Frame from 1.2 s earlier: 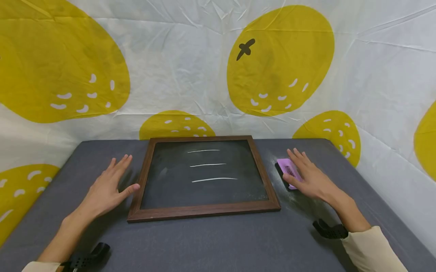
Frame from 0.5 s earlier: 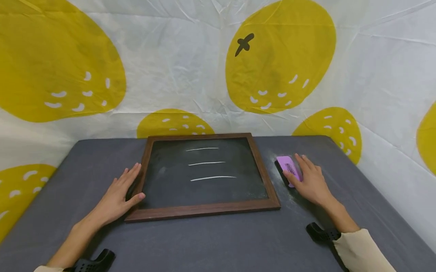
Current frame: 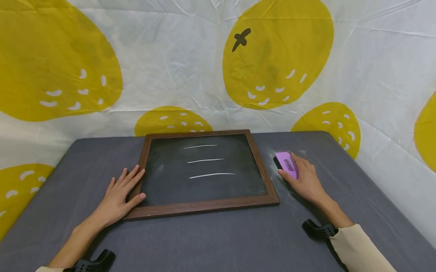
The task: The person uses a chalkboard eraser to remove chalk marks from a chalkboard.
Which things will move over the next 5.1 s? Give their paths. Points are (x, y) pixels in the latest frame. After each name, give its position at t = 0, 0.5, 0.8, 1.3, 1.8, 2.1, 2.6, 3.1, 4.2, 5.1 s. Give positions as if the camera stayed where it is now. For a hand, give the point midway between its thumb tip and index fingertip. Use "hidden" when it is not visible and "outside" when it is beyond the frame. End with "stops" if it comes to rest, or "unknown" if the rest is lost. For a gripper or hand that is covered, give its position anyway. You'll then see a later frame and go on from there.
purple chalkboard eraser: (286, 166) (286, 167) (283, 161) (262, 148) (240, 142) (231, 142) (226, 142) (223, 141) (195, 142) (188, 146)
right hand: (291, 163) (292, 166) (289, 162) (269, 149) (247, 143) (238, 143) (234, 143) (230, 143) (202, 145) (194, 148)

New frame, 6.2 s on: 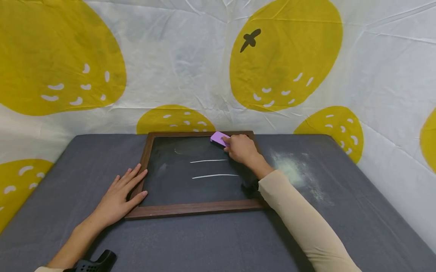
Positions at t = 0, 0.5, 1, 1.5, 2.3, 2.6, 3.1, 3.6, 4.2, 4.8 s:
purple chalkboard eraser: (221, 140) (207, 139) (184, 142) (188, 148) (228, 144) (233, 147) (229, 148) (219, 149) (202, 149) (190, 152)
right hand: (228, 144) (213, 145) (191, 146) (194, 150) (234, 148) (239, 151) (233, 153) (223, 154) (205, 155) (196, 158)

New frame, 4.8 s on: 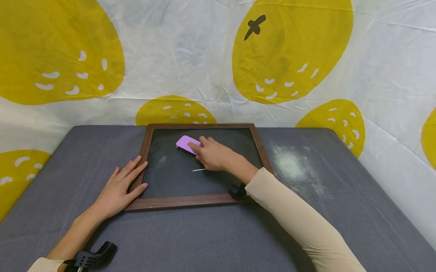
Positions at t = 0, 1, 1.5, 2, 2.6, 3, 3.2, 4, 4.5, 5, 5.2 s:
purple chalkboard eraser: (190, 146) (217, 145) (232, 139) (232, 141) (213, 143) (195, 145) (188, 146) (178, 158) (183, 161) (185, 163) (194, 150)
right hand: (196, 152) (226, 146) (237, 144) (231, 147) (212, 150) (197, 153) (191, 154) (187, 162) (193, 164) (195, 163) (205, 155)

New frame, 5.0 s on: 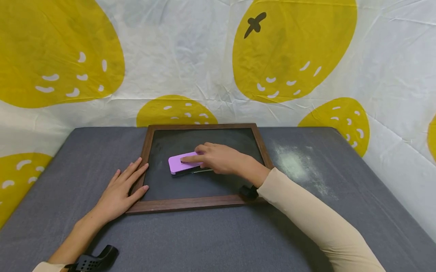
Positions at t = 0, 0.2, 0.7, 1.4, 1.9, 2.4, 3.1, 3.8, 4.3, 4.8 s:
purple chalkboard eraser: (186, 162) (195, 150) (240, 151) (245, 157) (242, 159) (233, 159) (209, 159) (196, 162) (200, 166) (221, 159)
right hand: (196, 162) (206, 154) (246, 156) (249, 162) (245, 166) (236, 166) (211, 167) (202, 169) (208, 171) (229, 163)

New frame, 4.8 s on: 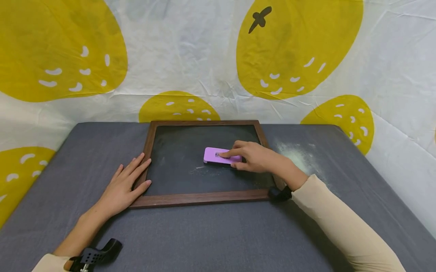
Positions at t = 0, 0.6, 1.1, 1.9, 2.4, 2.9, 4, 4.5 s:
purple chalkboard eraser: (223, 156) (243, 153) (218, 162) (208, 172) (233, 166) (252, 168) (294, 145) hidden
right hand: (231, 161) (248, 161) (223, 170) (217, 178) (242, 172) (260, 175) (299, 148) unknown

